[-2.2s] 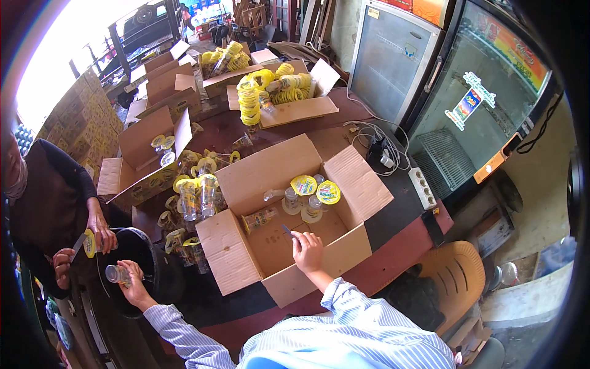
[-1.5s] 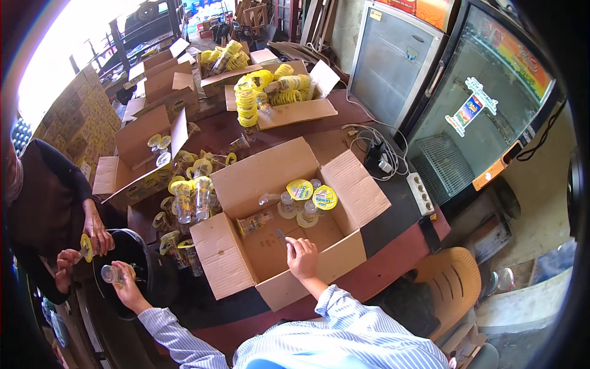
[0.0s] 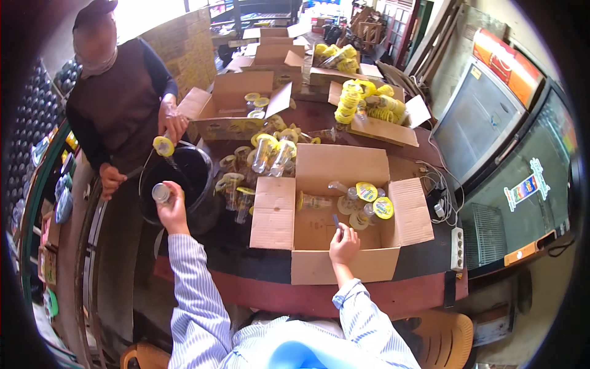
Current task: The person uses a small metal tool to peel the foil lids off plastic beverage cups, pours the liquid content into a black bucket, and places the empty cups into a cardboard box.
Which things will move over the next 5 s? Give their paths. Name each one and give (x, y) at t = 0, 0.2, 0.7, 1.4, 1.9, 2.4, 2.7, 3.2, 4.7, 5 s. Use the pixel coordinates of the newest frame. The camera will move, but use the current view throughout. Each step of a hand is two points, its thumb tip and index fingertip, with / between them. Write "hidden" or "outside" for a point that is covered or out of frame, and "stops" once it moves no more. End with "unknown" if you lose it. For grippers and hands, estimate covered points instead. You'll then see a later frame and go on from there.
small flat metal blade: (336, 221) (336, 223) (336, 223) (336, 224) (336, 224) (337, 223) (352, 230) (398, 251) hidden hidden
clear plastic cup with yellow lid: (165, 194) (170, 196) (180, 199) (210, 211) (240, 177) (245, 175) stops
clear plastic cup with yellow lid: (314, 202) (314, 202) (314, 202) (314, 202) (314, 202) (314, 202) (314, 202) (304, 204) (371, 255) (320, 271)
left hand: (156, 189)/(161, 179) (163, 193)/(169, 183) (170, 196)/(179, 184) (198, 203)/(211, 198) (239, 169)/(232, 171) (263, 175)/(240, 165) (334, 203)/(328, 181) (315, 215)/(313, 192) (360, 271)/(363, 235) (323, 286)/(317, 250)

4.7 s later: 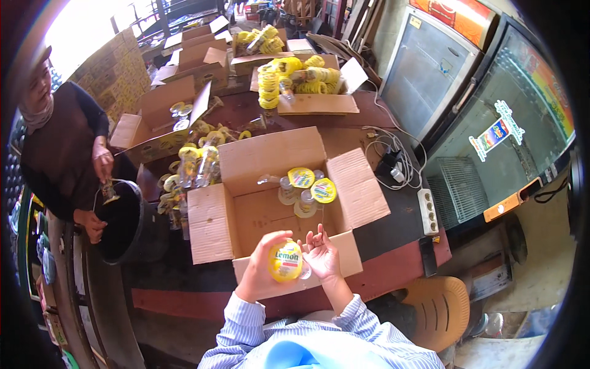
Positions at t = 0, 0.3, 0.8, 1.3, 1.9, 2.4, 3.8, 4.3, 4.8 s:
small flat metal blade: hidden hidden hidden (170, 230) (118, 227) (121, 229) (123, 229) (124, 221) (127, 229)
clear plastic cup with yellow lid: (289, 263) (239, 288) (171, 295) (114, 239) (124, 233) stops
left hand: (298, 272)/(287, 236) (258, 296)/(234, 265) (198, 300)/(163, 267) (132, 241)/(109, 226) (139, 233)/(120, 224) (139, 232)/(120, 225) (137, 231)/(120, 223) (135, 234)/(118, 219) (137, 236)/(118, 218)
right hand: (325, 231)/(323, 224) (283, 244)/(279, 235) (213, 251)/(207, 241) (177, 239)/(178, 228) (130, 232)/(122, 226) (130, 236)/(123, 229) (134, 233)/(127, 226) (129, 224)/(130, 212) (132, 232)/(133, 222)

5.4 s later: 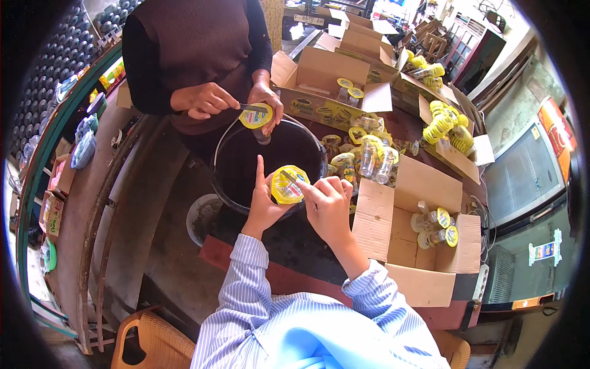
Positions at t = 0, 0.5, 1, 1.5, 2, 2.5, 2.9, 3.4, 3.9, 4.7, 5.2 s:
small flat metal blade: (290, 178) (289, 180) (292, 188) (293, 186) (309, 175) (418, 233) (421, 245) (411, 245) stops
clear plastic cup with yellow lid: (289, 185) (288, 186) (289, 186) (289, 185) (286, 184) (277, 178) (264, 177) (227, 167) (225, 168) (245, 185) (246, 183)
left hand: (300, 197)/(259, 153) (301, 196)/(256, 153) (302, 196)/(254, 153) (301, 194)/(253, 153) (299, 192)/(249, 153) (290, 181)/(244, 154) (269, 169)/(275, 134) (250, 166)/(276, 135) (254, 158)/(254, 153) (255, 200)/(243, 179) (256, 201)/(236, 179)
right hand: (308, 193)/(300, 181) (306, 193)/(298, 184) (308, 197)/(298, 186) (312, 196)/(304, 187) (319, 185)/(319, 172) (420, 241)/(422, 236) (422, 253)/(423, 247) (413, 252)/(417, 247) stops

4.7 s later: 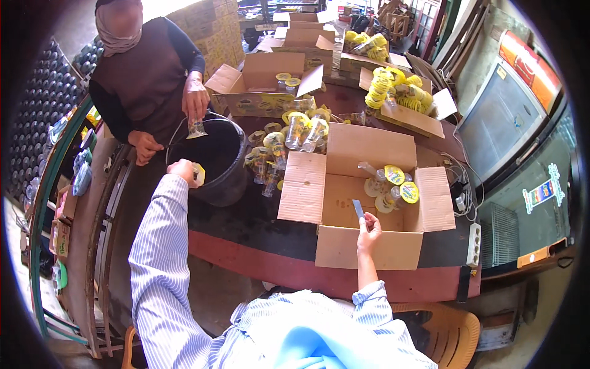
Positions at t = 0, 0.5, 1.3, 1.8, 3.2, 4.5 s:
small flat metal blade: (359, 210) (360, 209) (378, 209) (385, 213) (405, 230) hidden
clear plastic cup with yellow lid: (191, 175) (192, 174) (196, 175) (266, 134) (280, 132) hidden
clear plastic cup with yellow lid: (388, 200) (388, 200) (388, 200) (388, 200) (388, 197) (340, 214)
left hand: (197, 184)/(187, 170) (197, 185)/(184, 171) (205, 175)/(190, 174) (268, 120)/(250, 117) (389, 201)/(384, 184) (318, 208)/(315, 202)
right hand: (361, 216)/(365, 211) (364, 216)/(368, 211) (380, 217)/(383, 212) (389, 223)/(392, 217) (406, 242)/(409, 236) (377, 198)/(377, 193)

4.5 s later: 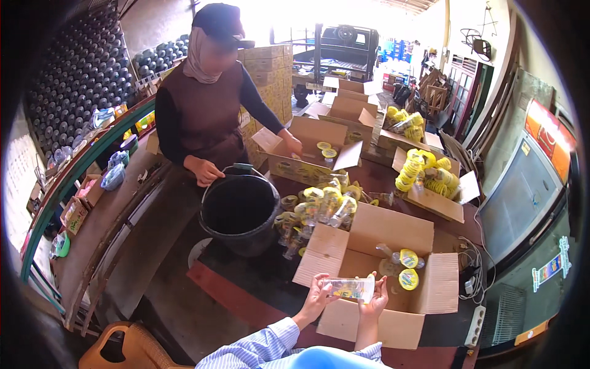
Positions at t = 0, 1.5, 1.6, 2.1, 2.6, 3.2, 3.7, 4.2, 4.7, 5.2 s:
small flat metal blade: hidden (348, 282) (332, 269) (241, 208) (233, 209) (235, 213) (234, 212) (236, 215) (235, 215) (239, 219)
clear plastic cup with yellow lid: (348, 289) (220, 204) (221, 208) (228, 213) (230, 215) stops
left hand: (329, 281)/(328, 274) (237, 216)/(232, 203) (240, 219)/(230, 204) (245, 223)/(233, 204) (246, 229)/(239, 208) stops
right hand: (386, 279)/(387, 274) (346, 292)/(356, 280) (333, 277)/(345, 267) (253, 215)/(250, 207) (244, 219)/(238, 210) (242, 222)/(238, 213) (243, 223)/(236, 213) (245, 228)/(239, 216) (246, 228)/(240, 217) (249, 228)/(243, 221)

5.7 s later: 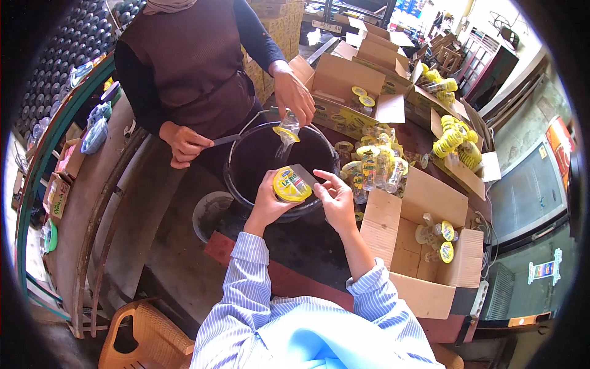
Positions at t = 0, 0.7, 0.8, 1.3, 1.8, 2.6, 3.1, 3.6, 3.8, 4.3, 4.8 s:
small flat metal blade: (305, 176) (295, 187) (297, 187) (296, 178) (295, 180) (295, 182) (294, 182) (297, 185) (298, 188) (367, 226) (420, 255)
clear plastic cup with yellow lid: (292, 185) (287, 185) (289, 186) (294, 186) (295, 186) (295, 186) (295, 186) (295, 186) (294, 186) (289, 180) (279, 174)
left hand: (300, 199)/(289, 170) (300, 197)/(279, 163) (302, 201)/(283, 161) (301, 199)/(266, 154) (302, 199)/(265, 154) (302, 198)/(264, 153) (302, 197)/(263, 153) (302, 198)/(263, 153) (302, 199)/(263, 153) (298, 190)/(257, 151) (283, 162)/(241, 156)
right hand: (316, 183)/(315, 171) (307, 195)/(307, 180) (309, 195)/(308, 181) (312, 192)/(306, 179) unknown

